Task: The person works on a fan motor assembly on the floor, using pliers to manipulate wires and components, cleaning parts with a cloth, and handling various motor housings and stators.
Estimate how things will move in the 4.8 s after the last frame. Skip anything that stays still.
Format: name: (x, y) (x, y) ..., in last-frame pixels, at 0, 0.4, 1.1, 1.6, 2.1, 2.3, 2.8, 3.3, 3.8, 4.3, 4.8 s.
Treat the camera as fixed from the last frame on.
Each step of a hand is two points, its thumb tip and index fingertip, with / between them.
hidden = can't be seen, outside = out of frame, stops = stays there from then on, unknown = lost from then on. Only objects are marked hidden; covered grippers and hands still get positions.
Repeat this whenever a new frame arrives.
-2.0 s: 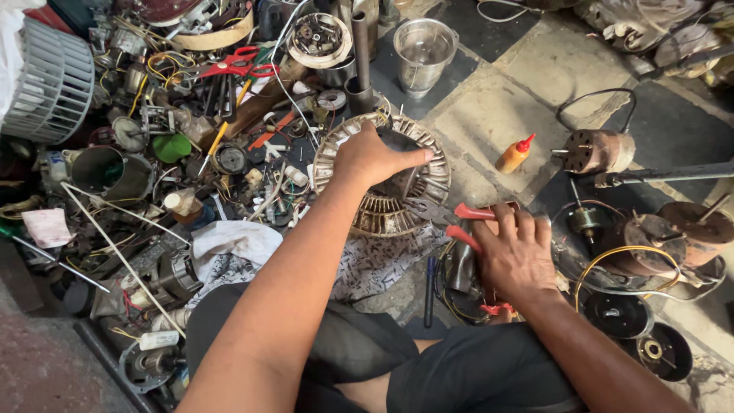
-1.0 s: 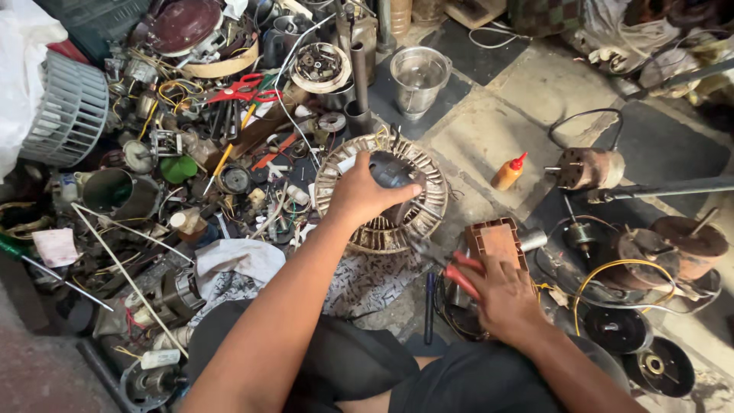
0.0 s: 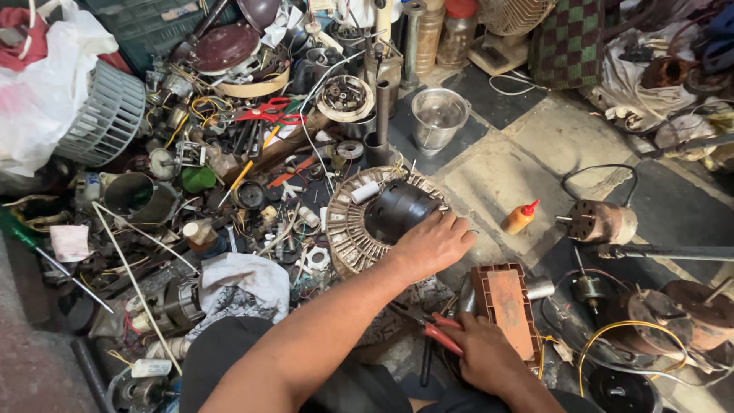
red-handled pliers: (429, 327) (427, 329) (372, 347) stops
left hand: (453, 246)/(462, 236) (454, 247)/(451, 244) (453, 267)/(452, 244) (416, 252)/(370, 195) (413, 257)/(373, 200) stops
right hand: (465, 355)/(436, 319) (462, 359)/(437, 326) (425, 305)/(429, 296) (433, 243)/(437, 239) (440, 241)/(428, 255) (436, 245)/(424, 255) (434, 240)/(427, 249) (435, 237)/(431, 243) (436, 247)/(440, 245) (434, 251)/(447, 242) (439, 254)/(443, 250)

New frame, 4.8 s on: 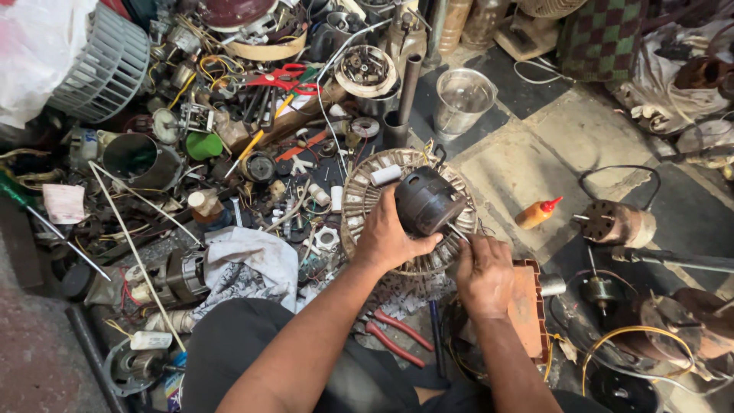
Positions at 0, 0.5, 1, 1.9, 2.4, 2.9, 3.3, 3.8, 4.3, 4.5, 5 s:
white cleaning cloth: (251, 266) (251, 266) (251, 266) (243, 262) (351, 271) (423, 361) (416, 323) (432, 303) (435, 298) (411, 299) (405, 299)
left hand: (437, 240)/(397, 184) (438, 239)/(396, 182) (443, 241)/(399, 186) (324, 246)/(280, 223) (363, 301)/(363, 269) (437, 342)/(433, 342) (404, 286)/(413, 287) (449, 332)/(423, 313) (440, 322)/(416, 299) (415, 306)/(419, 304) (401, 298)/(422, 309)
right hand: (464, 242)/(468, 239) (476, 231)/(466, 247) (483, 225)/(472, 243) (489, 261)/(463, 279) (419, 304)/(393, 300) (434, 345)/(415, 340) (438, 344)/(440, 324) (436, 324)/(430, 315) (424, 310)/(426, 302) (420, 313)/(425, 305) (409, 321)/(407, 294)

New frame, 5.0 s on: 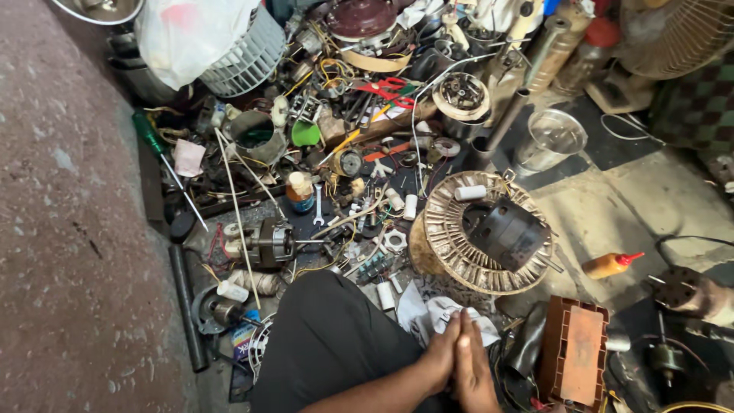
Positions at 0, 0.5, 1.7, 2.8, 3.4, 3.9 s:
white cleaning cloth: (459, 320) (448, 327) (508, 384) (471, 345) (455, 337) (455, 337)
left hand: (455, 318)/(472, 335) (453, 321)/(463, 328) (507, 364)/(500, 343) (459, 382)/(487, 342) (408, 285)/(408, 279) (390, 251)/(390, 245)
right hand: (466, 340)/(467, 314) (459, 344)/(468, 334) outside (517, 396)/(510, 366) (539, 373)/(537, 358) (511, 367)/(514, 359)

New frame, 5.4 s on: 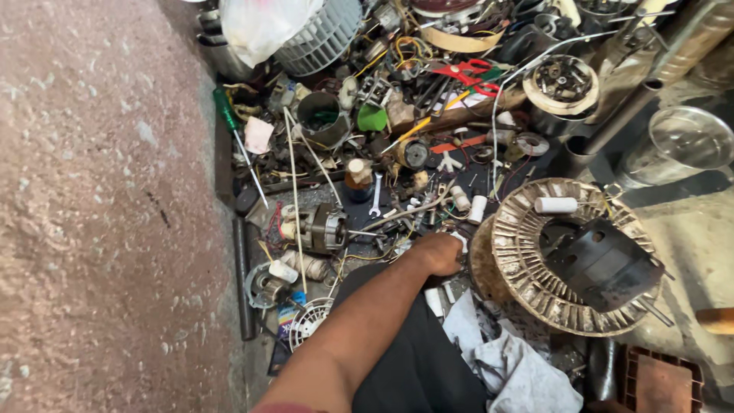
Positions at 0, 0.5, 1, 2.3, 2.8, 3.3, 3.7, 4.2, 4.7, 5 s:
long thin metal bolt: hidden hidden hidden hidden hidden (349, 195) (438, 234) (523, 329) (463, 301) (491, 277)
grey square motor with shaft: (319, 228) (319, 228) hidden (278, 221) (314, 237) stops
left hand: (457, 270)/(456, 259) (465, 254)/(464, 247) (351, 205)/(320, 186) (292, 196)/(274, 185) (340, 222)/(339, 216) (351, 196)/(348, 189) (425, 226)/(423, 220) (505, 307)/(503, 302) (475, 289)/(470, 297) (491, 267)/(492, 271)

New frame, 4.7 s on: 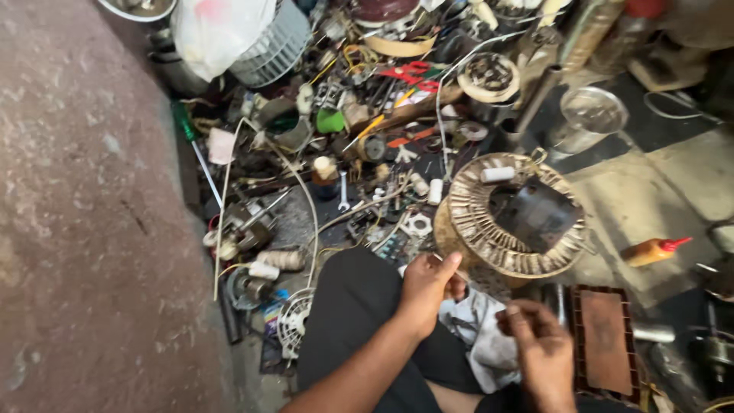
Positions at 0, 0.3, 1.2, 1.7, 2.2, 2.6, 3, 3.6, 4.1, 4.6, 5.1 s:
black cylindrical fan motor: (537, 216) (537, 216) (591, 215) (582, 215) (586, 220) (586, 220) (592, 218) (603, 228) (610, 237) (619, 245) (624, 254)
long thin metal bolt: (452, 268) (476, 247) (557, 216) (556, 221) (557, 223) (557, 224) (555, 225) (555, 222) (554, 225) (553, 230) (546, 231)
left hand: (462, 256)/(458, 265) (475, 238)/(476, 242) (524, 201)/(517, 204) (528, 202)/(518, 204) (529, 205)/(518, 205) (530, 207)/(522, 206) (533, 217)/(529, 214) (537, 209)/(538, 206) (543, 210)/(538, 210) (550, 218)/(543, 222) (544, 217)/(534, 232)
right hand: (523, 312)/(518, 310) (648, 256)/(627, 260) (682, 240)/(659, 242) (681, 240)/(659, 242) (676, 240)/(658, 243) (674, 238)/(654, 241) (669, 232)/(653, 239) (667, 232)/(652, 239) (665, 238)/(653, 243) (648, 249)/(649, 253) (661, 275)/(652, 271)

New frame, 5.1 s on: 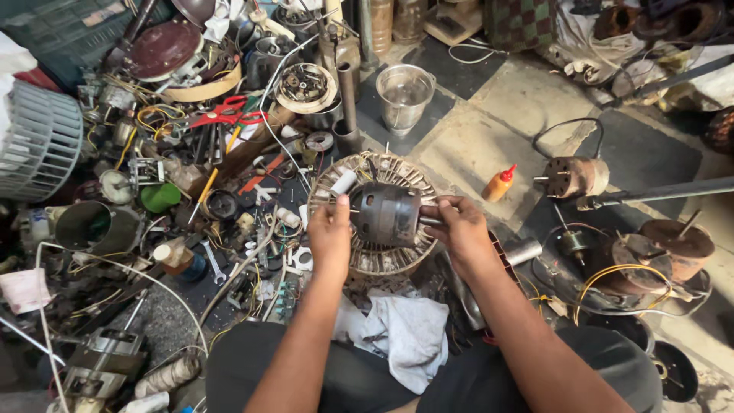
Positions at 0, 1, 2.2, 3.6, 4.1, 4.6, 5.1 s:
black cylindrical fan motor: (388, 215) (394, 198) (393, 198) stops
left hand: (344, 201)/(346, 216) (412, 230)/(356, 176) (407, 229)/(356, 179) (413, 229)/(353, 178) (415, 235)/(352, 185) (407, 231)/(352, 182) (405, 228)/(349, 181)
right hand: (442, 200)/(438, 198) (435, 212)/(436, 204) (430, 195)/(436, 203) (429, 191)/(435, 179) (435, 188)/(437, 182) (398, 218)/(429, 183) (399, 217)/(435, 179)

